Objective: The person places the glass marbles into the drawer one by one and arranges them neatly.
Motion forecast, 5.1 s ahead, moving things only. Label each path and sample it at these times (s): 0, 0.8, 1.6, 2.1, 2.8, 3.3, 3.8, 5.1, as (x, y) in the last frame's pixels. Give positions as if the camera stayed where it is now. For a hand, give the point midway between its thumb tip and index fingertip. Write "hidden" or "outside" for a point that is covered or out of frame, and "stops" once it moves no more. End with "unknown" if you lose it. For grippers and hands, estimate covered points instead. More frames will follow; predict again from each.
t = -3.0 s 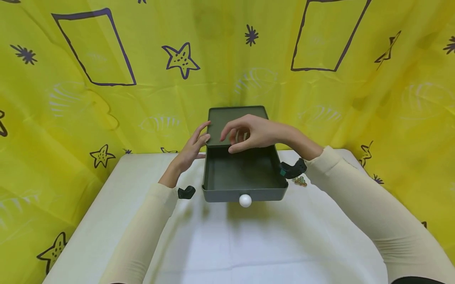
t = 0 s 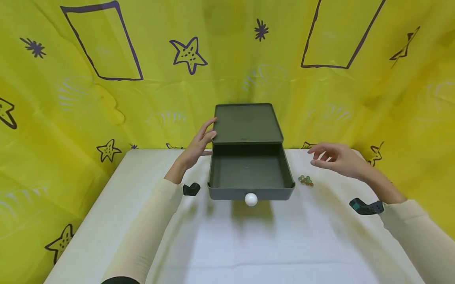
red glass marble: (311, 185) (311, 185) (311, 185) (312, 183) (312, 183) (312, 184) (313, 184) (319, 151)
right hand: (315, 160) (319, 181) (316, 186) (316, 186) (316, 186) (317, 186) (318, 187) (325, 154)

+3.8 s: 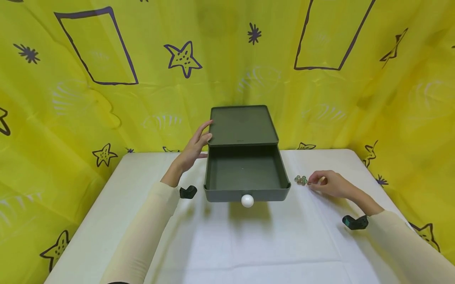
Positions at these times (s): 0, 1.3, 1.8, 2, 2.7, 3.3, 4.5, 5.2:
red glass marble: (309, 184) (312, 150) (312, 136) (313, 130) (308, 120) (286, 121) (234, 145) (227, 154)
right hand: (314, 187) (319, 154) (320, 141) (320, 135) (315, 125) (293, 125) (239, 147) (233, 156)

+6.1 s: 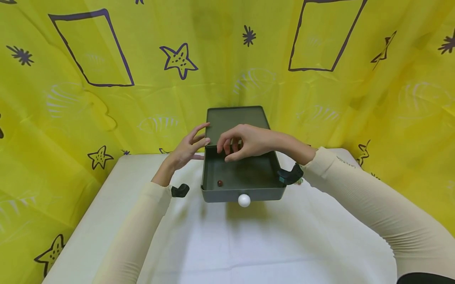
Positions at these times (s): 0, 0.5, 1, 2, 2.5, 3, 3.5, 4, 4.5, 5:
right hand: (227, 157) (226, 155) (236, 146) (257, 140) (267, 136) (284, 134) (300, 145) (305, 158) (307, 169) (307, 176)

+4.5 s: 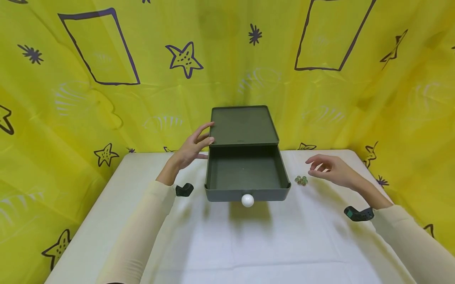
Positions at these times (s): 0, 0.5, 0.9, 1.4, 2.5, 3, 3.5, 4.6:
green glass marble: (304, 178) (304, 178) (304, 178) (304, 178) (307, 180) (311, 178) (314, 163) (317, 136)
right hand: (312, 170) (312, 177) (311, 181) (311, 182) (312, 183) (317, 180) (319, 166) (323, 138)

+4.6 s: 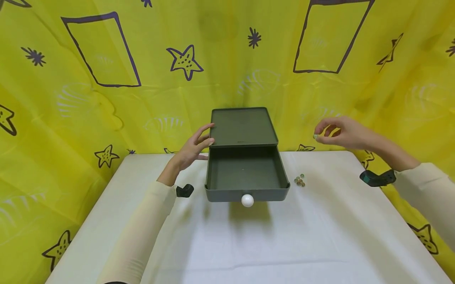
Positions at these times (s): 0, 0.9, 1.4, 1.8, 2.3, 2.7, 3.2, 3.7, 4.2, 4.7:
green glass marble: (315, 136) (277, 129) (253, 133) (238, 142) (233, 148) (231, 159) (231, 159) hidden hidden hidden
right hand: (321, 139) (283, 131) (258, 136) (244, 144) (238, 149) (236, 151) (235, 150) (243, 140) (270, 126) (295, 126)

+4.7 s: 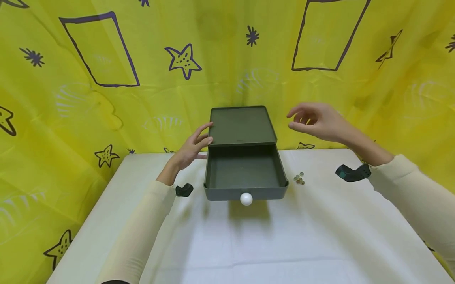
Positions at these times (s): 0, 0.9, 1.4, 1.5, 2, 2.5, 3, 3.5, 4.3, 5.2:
amber glass marble: (303, 183) (303, 183) (303, 183) (303, 183) (303, 183) (303, 183) (301, 181) (302, 181) (303, 181) (307, 168)
right hand: (293, 124) (311, 145) (312, 163) (312, 165) (308, 177) (306, 182) (306, 183) (307, 184) (308, 184) (313, 171)

